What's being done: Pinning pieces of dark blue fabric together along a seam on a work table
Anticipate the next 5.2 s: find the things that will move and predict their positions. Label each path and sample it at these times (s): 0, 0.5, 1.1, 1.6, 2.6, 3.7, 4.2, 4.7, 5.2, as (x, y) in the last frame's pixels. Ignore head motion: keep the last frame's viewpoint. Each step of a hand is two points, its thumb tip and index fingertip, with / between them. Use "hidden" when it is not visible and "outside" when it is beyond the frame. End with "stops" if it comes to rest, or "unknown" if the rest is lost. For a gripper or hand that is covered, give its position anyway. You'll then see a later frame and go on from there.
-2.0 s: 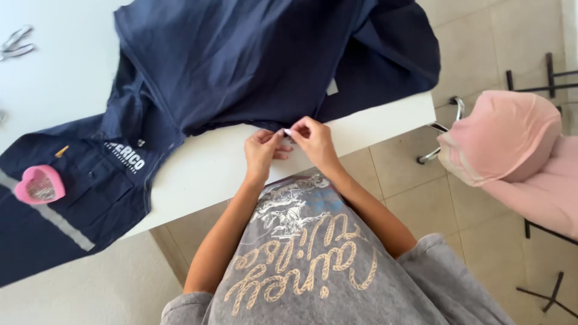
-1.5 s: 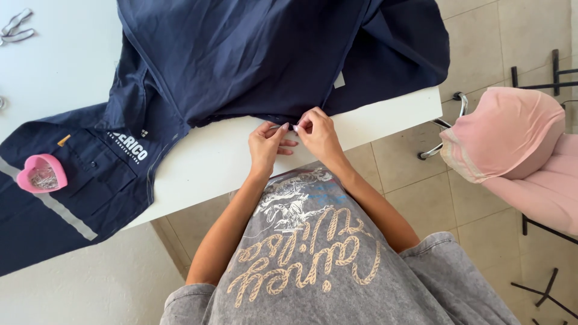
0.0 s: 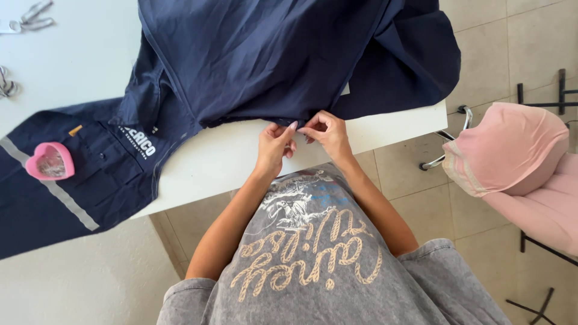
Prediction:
navy blue work garment: (248, 72) (214, 81) (200, 77) (114, 103) (112, 114) (226, 87) (194, 110) (133, 133) (160, 125)
pink heart-shaped pin dish: (50, 162) (50, 162) (50, 162) (50, 162) outside outside stops
left hand: (295, 125)/(292, 126) (237, 125)/(225, 118) (233, 120)/(234, 124) (233, 114)/(247, 124) (227, 145)/(235, 137) unknown
right hand: (298, 130)/(304, 129) outside outside outside (32, 65)/outside (335, 27)/outside outside outside (226, 165)/(216, 167)

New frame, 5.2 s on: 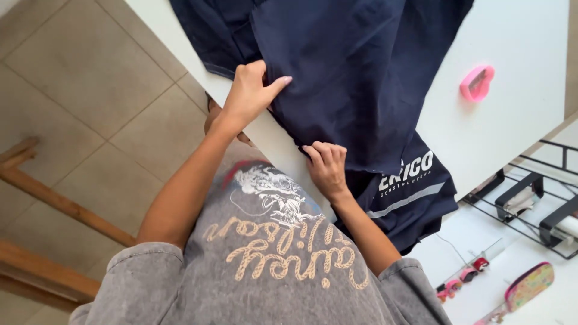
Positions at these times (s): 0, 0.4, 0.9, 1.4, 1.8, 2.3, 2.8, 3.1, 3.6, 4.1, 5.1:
navy blue work garment: (339, 90) (340, 102) (332, 96) (296, 80) (304, 80) (313, 75) (337, 94) (335, 87) (338, 80) (316, 61) (315, 62)
pink heart-shaped pin dish: (477, 84) (477, 84) (477, 84) (477, 84) (477, 84) (477, 84) (477, 84) (477, 75) outside outside outside
left hand: (288, 79)/(277, 80) (280, 80)/(268, 87) (300, 148)/(297, 142) (295, 148)/(288, 158) (290, 142)/(287, 146) (288, 141)/(283, 143) (286, 139)/(281, 144) (286, 136)/(280, 138) (294, 137)/(288, 142) stops
right hand: (307, 153)/(304, 147) (313, 165)/(312, 167) (297, 160)/(296, 156) (261, 135)/(259, 136) (267, 133)/(265, 132) (260, 132)/(267, 129) (473, 84)/(478, 85) (461, 73)/(507, 66) outside outside outside

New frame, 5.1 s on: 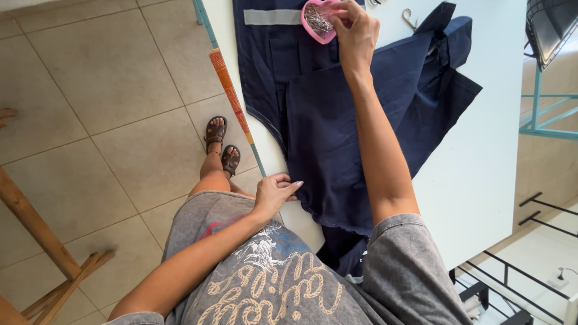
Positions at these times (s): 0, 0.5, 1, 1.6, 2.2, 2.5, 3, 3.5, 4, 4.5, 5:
navy blue work garment: (339, 126) (336, 139) (330, 161) (353, 170) (355, 171) (355, 171) (358, 171) (357, 173) (355, 171) (355, 169) (354, 166)
metal sewing pin: hidden (323, 94) (314, 142) (304, 191) (304, 191) (305, 190) hidden hidden hidden hidden hidden
right hand: (330, 15)/(330, 9) (326, 91)/(328, 89) (332, 129)/(331, 132) (304, 194)/(308, 191) (305, 196)/(307, 194) (306, 195)/(306, 193) (306, 191)/(308, 188) (306, 191)/(308, 189) (306, 191)/(308, 191) (310, 196)/(314, 194) (310, 196)/(315, 195)

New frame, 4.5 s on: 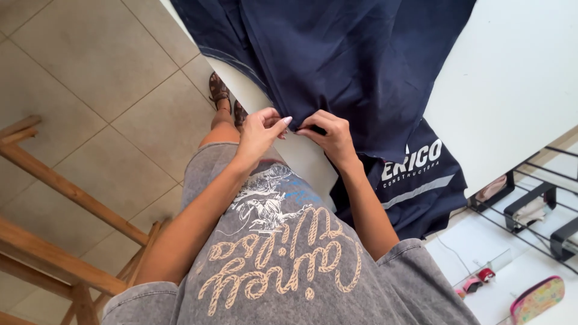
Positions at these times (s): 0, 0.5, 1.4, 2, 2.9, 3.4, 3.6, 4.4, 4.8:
navy blue work garment: (343, 83) (342, 80) (346, 74) (344, 41) (323, 40) (325, 44) (330, 43) (307, 53) (310, 53)
left hand: (289, 120)/(286, 121) (292, 122)/(291, 119) (287, 117)/(286, 115) (299, 129)/(285, 129) (299, 133)/(284, 131) (286, 126)/(275, 124) (287, 129)/(282, 124) (285, 129)/(283, 113) (285, 128)/(282, 111)
right hand: (296, 129)/(299, 126) (296, 129)/(302, 127) (299, 138)/(304, 130) (274, 100)/(264, 101) (259, 104)/(266, 108) (256, 103)/(265, 108) (259, 103)/(266, 108) outside outside

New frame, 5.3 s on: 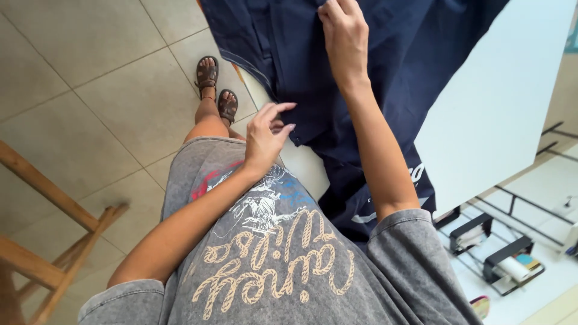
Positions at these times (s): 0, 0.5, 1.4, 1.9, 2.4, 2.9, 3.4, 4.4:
navy blue work garment: (339, 99) (359, 97) (359, 112) (359, 117) (361, 118) (361, 117) (356, 112) (353, 76)
left hand: (294, 126)/(295, 106) (297, 117)/(300, 106) (296, 119)/(298, 106) (295, 121)/(296, 106) (297, 121)/(301, 113) (299, 127)/(304, 121) (292, 122)/(293, 108) outside
right hand: (322, 11)/(324, 16) (300, 124)/(302, 121) (300, 126)/(301, 126) (300, 129)/(302, 129) (295, 129)/(300, 130) (295, 128)/(298, 127) (298, 135)/(304, 129) (363, 96)/(399, 79)

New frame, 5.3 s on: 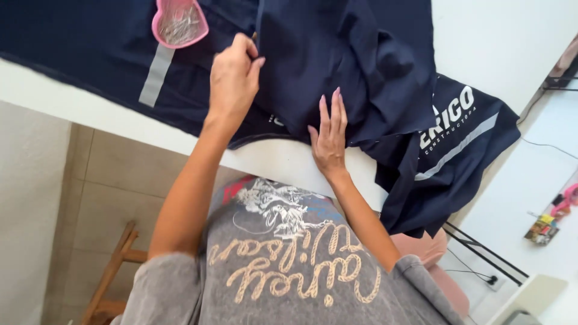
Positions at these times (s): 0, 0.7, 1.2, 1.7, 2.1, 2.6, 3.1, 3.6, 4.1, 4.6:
navy blue work garment: (303, 77) (318, 89) (309, 95) (308, 98) (305, 97) (314, 95) (304, 92) (297, 60) (303, 53) (303, 59)
left hand: (258, 58)/(251, 54) (281, 107)/(269, 94) (290, 125)/(278, 106) (294, 140)/(285, 126) (279, 148)/(284, 154) (315, 155)/(316, 140) (306, 143)/(305, 134) stops
right hand: (309, 121)/(322, 98) (337, 167)/(326, 153) (316, 140)/(312, 141) (318, 141)/(313, 140) (315, 140)/(313, 139) (315, 140)/(314, 139) (310, 169)/(311, 163) (207, 60)/(199, 43) (200, 59)/(181, 51) (187, 49)/(185, 47)

